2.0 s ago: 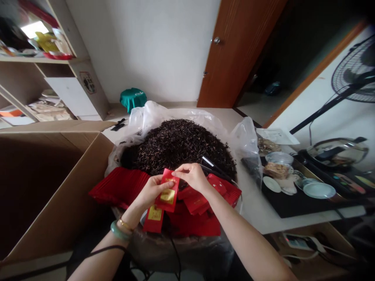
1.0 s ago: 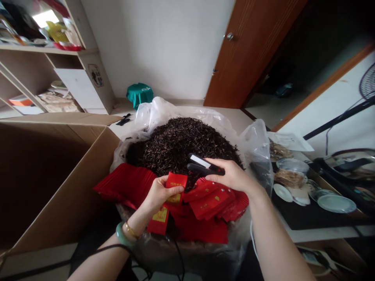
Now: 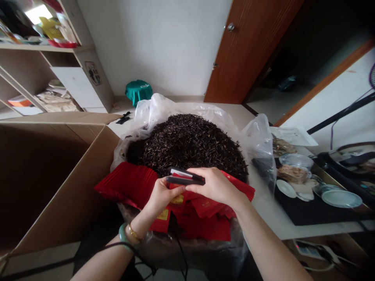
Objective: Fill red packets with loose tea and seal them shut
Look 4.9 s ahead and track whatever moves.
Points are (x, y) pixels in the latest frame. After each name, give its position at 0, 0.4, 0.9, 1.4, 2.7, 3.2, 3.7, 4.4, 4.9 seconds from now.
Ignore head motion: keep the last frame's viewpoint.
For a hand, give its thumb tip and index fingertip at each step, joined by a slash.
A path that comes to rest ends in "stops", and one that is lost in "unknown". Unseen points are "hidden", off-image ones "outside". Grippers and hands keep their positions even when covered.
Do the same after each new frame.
black handheld heat sealer: (187, 177) (188, 177) (185, 176) (189, 166) (207, 161) (220, 162) (225, 169) stops
red packet with gold label: (177, 195) (178, 194) (175, 194) (177, 197) (164, 165) stops
red packet with gold label: hidden hidden hidden hidden hidden (190, 190) (183, 179) (181, 191) (175, 187)
left hand: (189, 188)/(185, 183) (189, 186)/(184, 184) (183, 180)/(179, 178) (180, 179)/(178, 185) unknown
right hand: (187, 186)/(183, 173) (187, 183)/(184, 176) (187, 184)/(182, 171) (182, 181)/(181, 171) (205, 169)/(207, 158) (219, 171)/(222, 164) (188, 179)/(178, 161) (185, 174)/(183, 175) (185, 176)/(190, 187)

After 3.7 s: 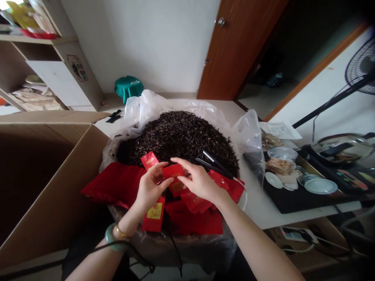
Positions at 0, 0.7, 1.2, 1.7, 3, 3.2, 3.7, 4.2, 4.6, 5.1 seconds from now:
red packet with gold label: (175, 177) (172, 190) (166, 186) (176, 172) (171, 181) (166, 175) (165, 175) (164, 176) (162, 180) (171, 177)
left hand: (174, 178)/(170, 168) (171, 176)/(169, 175) (169, 174)/(171, 175) (174, 181)/(173, 163) (178, 185)/(174, 171) (173, 179)/(166, 166) (174, 179)/(165, 161) (170, 179)/(169, 165) (166, 180)/(161, 174) (177, 174)/(171, 170)
right hand: (179, 177)/(169, 159) (177, 173)/(174, 173) (176, 174)/(182, 185) (174, 174)/(175, 174) (181, 168)/(168, 185) (189, 158)/(180, 166) (176, 193)/(169, 172) (177, 185)/(171, 178) (180, 165)/(182, 161) (187, 150)/(187, 150)

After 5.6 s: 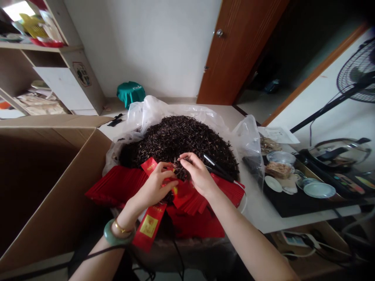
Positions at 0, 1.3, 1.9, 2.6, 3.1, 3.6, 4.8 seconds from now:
red packet with gold label: (150, 166) (150, 166) (155, 175) hidden hidden hidden hidden
red packet with gold label: (173, 188) (174, 185) (180, 178) (193, 167) (184, 176) (184, 182) (150, 168)
red packet with gold label: (175, 169) (175, 169) (175, 169) (175, 169) (175, 169) (175, 169) (172, 151)
left hand: (176, 180)/(176, 183) (174, 178)/(176, 179) (145, 166)/(141, 154) unknown
right hand: (180, 161)/(180, 158) (180, 175)/(170, 168) (188, 173)/(176, 159) (203, 161)/(194, 150) (194, 170)/(191, 163) (186, 170)/(190, 176) (177, 150)/(172, 151)

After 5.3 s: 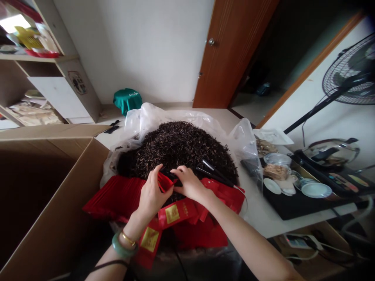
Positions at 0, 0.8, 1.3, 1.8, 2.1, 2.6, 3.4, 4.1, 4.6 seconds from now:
left hand: (169, 184)/(162, 166) (168, 185)/(165, 179) (170, 184)/(166, 174) (170, 184)/(166, 177) (170, 184)/(165, 177) (172, 184)/(154, 161) (170, 185)/(154, 163) (170, 187)/(156, 162) (170, 187)/(157, 162)
right hand: (173, 190)/(169, 175) (177, 187)/(172, 180) (170, 168)/(169, 161) (171, 173)/(166, 165) (170, 170)/(161, 170) (169, 174)/(159, 167) (175, 171)/(162, 160) (170, 177)/(170, 182) (170, 173)/(167, 175)

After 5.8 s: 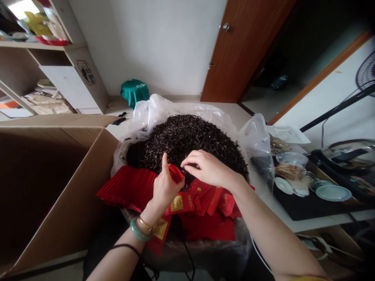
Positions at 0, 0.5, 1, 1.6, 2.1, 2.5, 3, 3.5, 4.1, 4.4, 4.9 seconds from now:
red packet with gold label: (176, 174) (179, 176) (178, 175) (178, 176) (179, 176) (178, 177) (184, 176) (184, 178) (183, 184) (181, 182) (183, 180)
left hand: (180, 178)/(162, 154) (179, 179)/(167, 154) (179, 180)/(167, 153) (180, 181)/(168, 154) (181, 179)/(166, 154) (181, 179)/(165, 153) (182, 174)/(179, 166) (181, 173)/(177, 169) (183, 173)/(181, 173) (182, 171)/(178, 174) (192, 181)/(188, 177)
right hand: (185, 167)/(179, 170) (187, 173)/(189, 179) (180, 174)/(184, 182) (181, 168)/(180, 173) (181, 168)/(180, 177) (183, 178)/(184, 179) (187, 173)/(179, 168) (186, 174)/(178, 170) (183, 169)/(183, 172) (182, 170)/(181, 173) (184, 166)/(184, 169)

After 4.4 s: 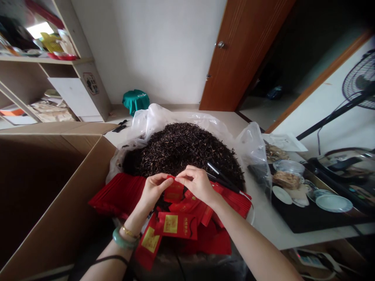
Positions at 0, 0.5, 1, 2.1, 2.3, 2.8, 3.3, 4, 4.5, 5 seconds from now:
black handheld heat sealer: (221, 176) (221, 176) (214, 171) (186, 180) (186, 181) (184, 180) (185, 179) (183, 180) (185, 172) (191, 168)
left hand: (174, 179)/(172, 181) (184, 189)/(182, 185) (179, 183)/(178, 178) (186, 194)/(184, 192) (186, 195)/(184, 193) (185, 194)/(183, 192) (184, 193)/(183, 191) (186, 194)/(183, 193) (179, 181)/(176, 181) (176, 177)/(175, 184)
right hand: (175, 177)/(175, 180) (177, 174)/(177, 177) (209, 176)/(210, 162) (186, 191)/(180, 175) (186, 189)/(180, 177) (184, 186)/(178, 175) (184, 186)/(179, 174) (183, 187)/(177, 178) (186, 182)/(185, 165) (183, 180)/(186, 163)

